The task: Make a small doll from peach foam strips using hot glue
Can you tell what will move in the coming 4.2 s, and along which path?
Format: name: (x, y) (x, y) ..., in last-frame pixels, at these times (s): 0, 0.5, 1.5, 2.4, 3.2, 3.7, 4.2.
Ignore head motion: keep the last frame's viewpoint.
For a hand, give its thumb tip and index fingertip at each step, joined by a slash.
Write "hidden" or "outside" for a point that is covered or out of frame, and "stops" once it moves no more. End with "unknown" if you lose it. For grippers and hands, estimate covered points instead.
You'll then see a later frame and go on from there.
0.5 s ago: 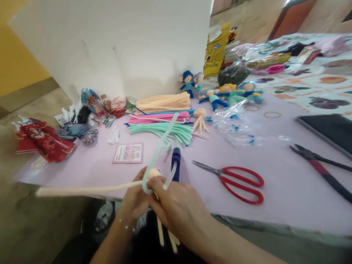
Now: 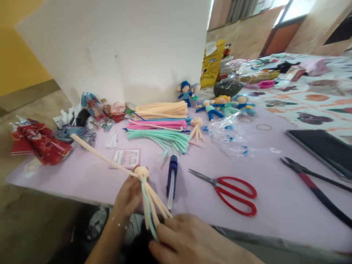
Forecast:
peach doll with long peach and mint strips attached: (144, 183) (128, 184) (133, 170) (129, 147) (131, 149) (131, 149) (131, 152)
blue hot glue gun: (173, 171) (173, 171) (172, 166) (155, 139) (153, 138) (150, 136) (151, 139)
left hand: (141, 174)/(139, 168) (122, 174)/(120, 166) (132, 164)/(132, 156) (124, 143)/(124, 142) (127, 145)/(128, 145) (127, 143)/(129, 146) (127, 146)/(128, 147)
right hand: (162, 246)/(159, 252) (198, 210)/(185, 212) (167, 177)/(173, 179) (151, 150)/(151, 155) (151, 152)/(155, 157) (149, 149)/(151, 157) (147, 152)/(150, 158)

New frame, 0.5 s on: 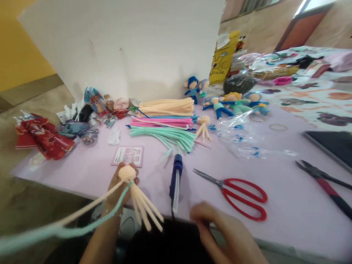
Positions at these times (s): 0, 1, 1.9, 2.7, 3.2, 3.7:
peach doll with long peach and mint strips attached: (131, 183) (136, 169) (132, 145) (135, 148) (134, 147) (134, 150)
blue hot glue gun: (177, 172) (178, 167) (160, 138) (158, 137) (155, 135) (156, 139)
left hand: (124, 172)/(122, 164) (135, 163)/(135, 154) (127, 140)/(127, 140) (130, 143)/(131, 143) (130, 141)/(132, 143) (131, 145)/(131, 145)
right hand: (205, 214)/(190, 216) (171, 177)/(177, 179) (155, 149)/(154, 153) (154, 151)/(158, 156) (153, 148)/(154, 156) (151, 150)/(153, 157)

